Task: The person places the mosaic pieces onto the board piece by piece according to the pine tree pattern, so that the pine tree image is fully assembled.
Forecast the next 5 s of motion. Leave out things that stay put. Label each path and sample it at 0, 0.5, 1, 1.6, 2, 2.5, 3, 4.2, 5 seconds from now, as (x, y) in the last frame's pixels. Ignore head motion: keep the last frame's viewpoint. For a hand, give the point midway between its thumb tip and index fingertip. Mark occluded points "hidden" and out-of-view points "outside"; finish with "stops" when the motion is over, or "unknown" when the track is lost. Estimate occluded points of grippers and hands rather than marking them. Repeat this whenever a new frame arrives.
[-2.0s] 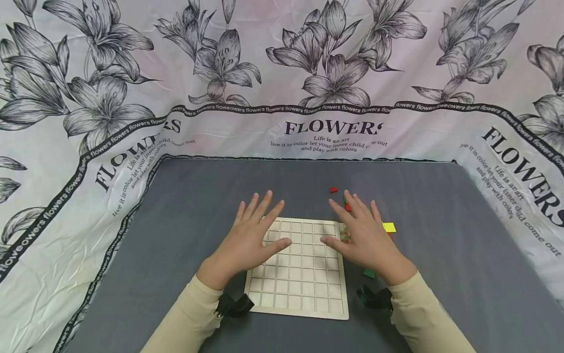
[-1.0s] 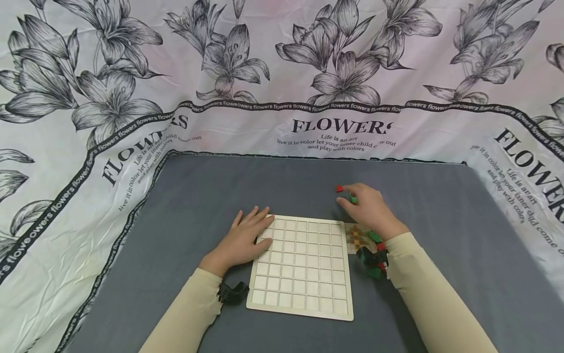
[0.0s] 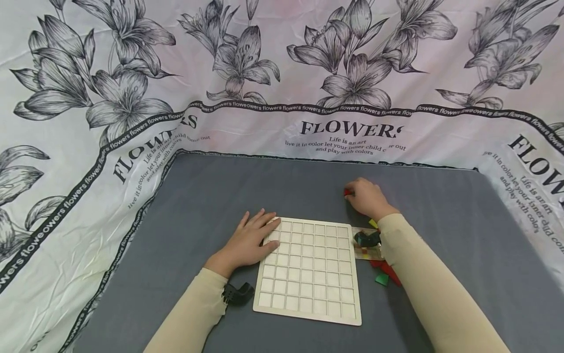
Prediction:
red triangle mosaic piece: (347, 192) (346, 193) (335, 202) (321, 213) (311, 221) (311, 223) (311, 225) (308, 229) (308, 228)
right hand: (349, 192) (347, 194) (338, 199) (316, 217) (312, 225) (309, 228) (310, 229) (312, 233) (331, 219)

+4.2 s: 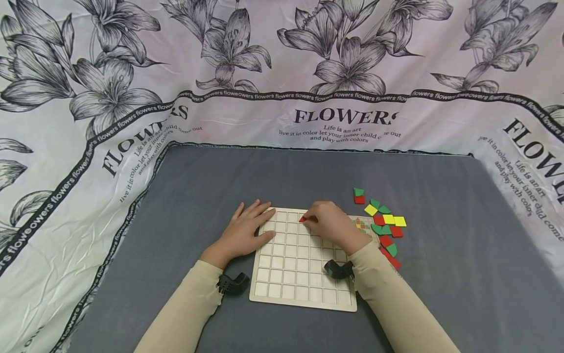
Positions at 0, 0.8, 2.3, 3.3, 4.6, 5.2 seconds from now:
red square mosaic piece: (360, 200) hidden (357, 199) (342, 199) (305, 226) (304, 228)
right hand: (307, 223) (326, 209) (359, 201) (344, 203) (306, 230) (306, 232)

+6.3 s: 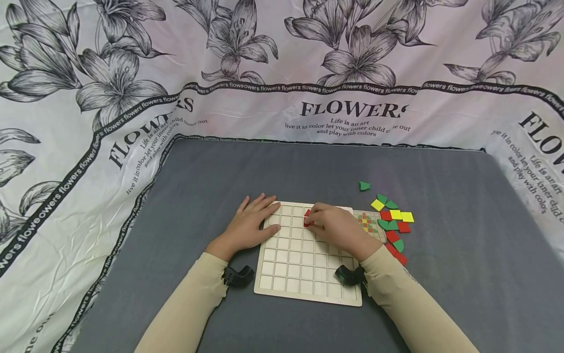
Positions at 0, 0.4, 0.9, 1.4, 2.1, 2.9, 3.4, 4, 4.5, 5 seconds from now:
green quarter-circle mosaic piece: (365, 185) (365, 185) (365, 185) (363, 186) (361, 186) (361, 186) (361, 186) (350, 197) (334, 208) (327, 215)
right hand: (310, 228) (314, 224) (325, 213) (346, 202) (364, 191) (363, 189) (363, 190) (351, 197) (336, 210) (329, 219)

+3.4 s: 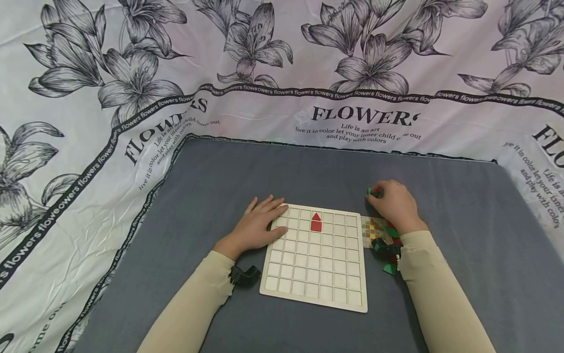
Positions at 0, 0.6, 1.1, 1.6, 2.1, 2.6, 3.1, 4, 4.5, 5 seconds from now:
green quarter-circle mosaic piece: (370, 191) (359, 202) (343, 212) (336, 219) (331, 224) stops
right hand: (372, 196) (360, 202) (345, 214) (337, 223) (334, 228) (334, 229) (333, 228) (331, 229) (335, 221) (358, 201)

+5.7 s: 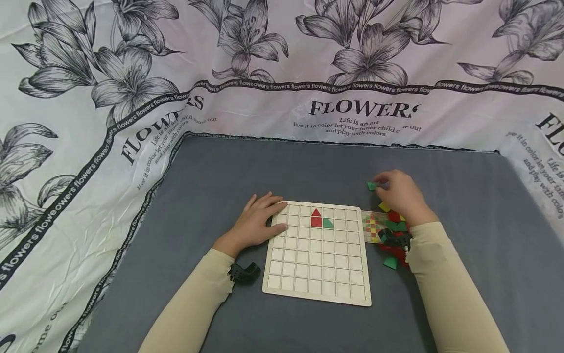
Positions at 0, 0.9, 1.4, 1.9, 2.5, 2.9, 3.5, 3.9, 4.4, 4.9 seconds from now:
green quarter-circle mosaic piece: (372, 185) (370, 187) (362, 190) (342, 195) (318, 204) (310, 212) (305, 219) stops
right hand: (378, 186) (371, 188) (365, 190) (345, 194) (322, 204) (312, 213) (307, 220) stops

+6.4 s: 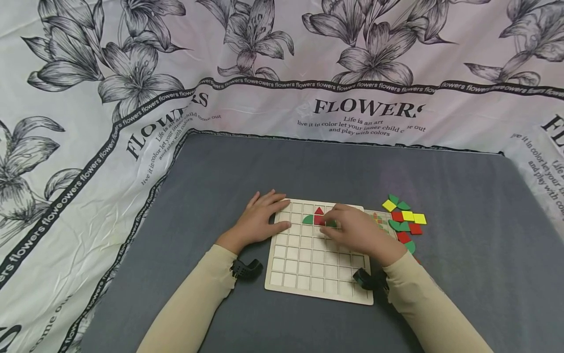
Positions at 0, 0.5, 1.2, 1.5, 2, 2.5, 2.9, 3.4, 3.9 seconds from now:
yellow square mosaic piece: (389, 205) (389, 205) (389, 205) (389, 204) (388, 206) (386, 207) (387, 204) (377, 208) (361, 213)
right hand: (325, 228) (352, 212) (383, 205) (388, 205) (389, 208) (387, 208) (388, 206) (379, 209) (364, 215)

